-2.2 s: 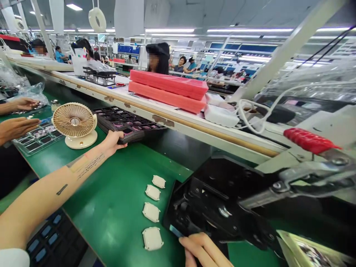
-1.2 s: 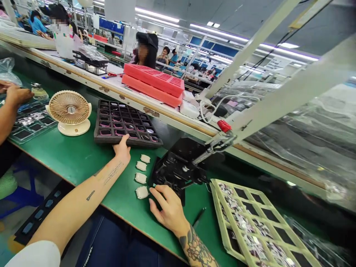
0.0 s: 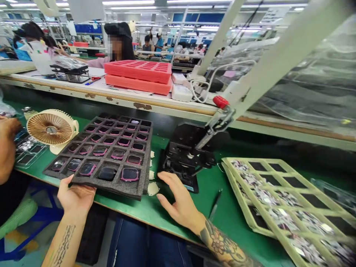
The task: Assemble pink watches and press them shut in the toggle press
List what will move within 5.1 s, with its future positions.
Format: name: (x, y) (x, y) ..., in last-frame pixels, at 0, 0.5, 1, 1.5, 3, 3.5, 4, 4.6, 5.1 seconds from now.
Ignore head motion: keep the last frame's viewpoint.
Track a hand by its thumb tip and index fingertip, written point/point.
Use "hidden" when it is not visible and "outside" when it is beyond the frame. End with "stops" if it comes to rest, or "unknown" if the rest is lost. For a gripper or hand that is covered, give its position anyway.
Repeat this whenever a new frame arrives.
grey foam tray of pink watches: (108, 151) (100, 161) (102, 154) (100, 151) (108, 151) stops
white plastic watch insert: (153, 189) (153, 189) (153, 189) (153, 189) (152, 189) (152, 196) (221, 194) (213, 172) (213, 172)
white plastic watch insert: (151, 175) (151, 175) (151, 175) (151, 175) (151, 175) (151, 175) (151, 175) (151, 175) (167, 182)
pink smartwatch case: (107, 173) (101, 198) (96, 190) (100, 182) (109, 190) stops
left hand: (76, 175)/(80, 167) (66, 196)/(70, 183) (65, 189)/(70, 176) (67, 183)/(72, 169) (60, 134)/(35, 135) (61, 133)/(40, 129) (102, 175)/(103, 167) (115, 166)/(118, 167) (150, 160)/(150, 160)
right hand: (159, 194)/(157, 177) (151, 189)/(149, 171) (143, 173)/(146, 154) (146, 159)/(146, 156) (155, 203)/(149, 187) (154, 199)/(147, 186) (221, 197)/(220, 186) (155, 181)/(149, 174) (152, 177)/(149, 172)

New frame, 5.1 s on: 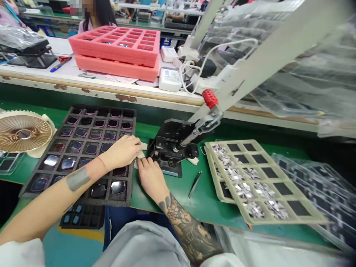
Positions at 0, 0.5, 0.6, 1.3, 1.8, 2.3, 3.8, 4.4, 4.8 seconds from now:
grey foam tray of pink watches: (86, 151) (86, 151) (86, 151) (86, 151) (86, 151) (86, 151) (105, 152) (116, 149) (112, 152)
white plastic watch insert: (156, 171) (174, 177) (199, 165) (197, 159) stops
white plastic watch insert: (144, 146) hidden hidden hidden hidden hidden (194, 181) stops
pink smartwatch case: (98, 190) (98, 190) (98, 190) (98, 190) hidden hidden (104, 186) (121, 179) (120, 181)
left hand: (139, 154)/(139, 154) (140, 154)/(143, 155) (140, 153)/(144, 155) (146, 156)/(145, 151) (149, 143)/(149, 140) unknown
right hand: (142, 168)/(140, 163) (175, 181)/(177, 173) (196, 170)/(197, 164) (161, 173)/(155, 169) (140, 161)/(138, 158) (200, 180)/(195, 169) (191, 186)/(196, 178) (149, 191)/(145, 178) (142, 197)/(144, 180)

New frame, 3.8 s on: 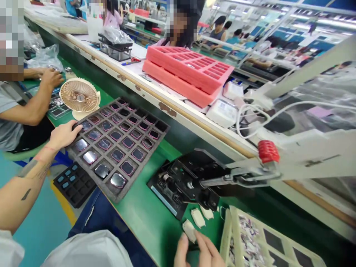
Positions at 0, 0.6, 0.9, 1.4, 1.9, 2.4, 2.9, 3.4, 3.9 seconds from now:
grey foam tray of pink watches: (119, 143) (131, 146) (127, 145) stops
cream desk fan: (80, 97) (80, 97) (81, 94) (94, 103) (94, 103) (94, 103) (94, 103) (94, 103) hidden
metal tweezers: (193, 241) (193, 241) (193, 241) (193, 241) (201, 252) (198, 262) (184, 248) (173, 243) outside
pink smartwatch case: (102, 171) (119, 174) (118, 174) (109, 172) (109, 172) (110, 172) (112, 173) (112, 174) (160, 223)
left hand: (82, 126)/(77, 125) (78, 112)/(74, 112) (86, 103)/(81, 94) unknown
right hand: (183, 232)/(194, 228) (136, 203)/(140, 188) (127, 203)/(139, 189) (132, 216)/(145, 198) (187, 250)/(192, 243) outside/(187, 254) (178, 246)/(176, 240) (165, 233)/(164, 226) (201, 266)/(204, 263)

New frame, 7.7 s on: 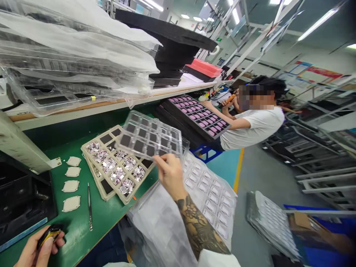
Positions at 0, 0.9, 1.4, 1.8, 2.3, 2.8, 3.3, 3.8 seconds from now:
clear tray with black squares: (150, 139) (122, 149) (122, 149) (122, 149) hidden hidden hidden hidden
clear tray of small wired parts: hidden (166, 140) (171, 139) (135, 146) (120, 154) stops
pink smartwatch case: hidden hidden (54, 231) (54, 232) (55, 232) (60, 228) (76, 221) (80, 223)
small wired speaker part: hidden hidden hidden hidden hidden (118, 154) (82, 214) (85, 218)
right hand: (159, 162)/(153, 158) (176, 156)/(174, 157) (183, 157)/(182, 158) (151, 173)/(147, 172) (127, 163)/(122, 159) (122, 157)/(117, 156) (83, 211)/(81, 207) (86, 216)/(87, 212)

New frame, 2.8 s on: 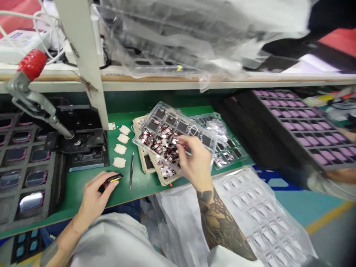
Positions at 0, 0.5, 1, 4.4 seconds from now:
pink smartwatch case: (112, 179) (124, 181) (126, 183) (93, 189)
small wired speaker part: (175, 141) (134, 179) (136, 184) hidden
left hand: (115, 182)/(117, 178) (129, 182)/(130, 180) (131, 185)/(131, 186) (67, 177)/(72, 171)
right hand: (179, 145)/(173, 142) (135, 177)/(135, 174) (136, 183)/(137, 179) (141, 159)/(144, 156)

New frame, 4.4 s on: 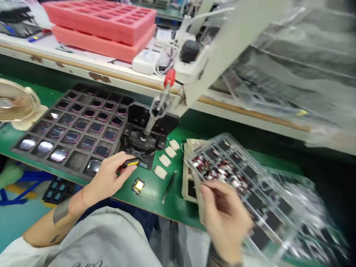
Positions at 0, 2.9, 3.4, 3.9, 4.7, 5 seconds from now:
pink smartwatch case: (130, 163) (133, 176) (133, 176) (133, 176) hidden hidden
pink smartwatch case: hidden hidden (101, 94) (108, 164) (139, 182) (142, 175)
left hand: (135, 166)/(137, 162) (104, 99)/(107, 100) (105, 97)/(104, 93) (101, 161)/(111, 161) (141, 186)/(141, 181) (138, 176)/(145, 172)

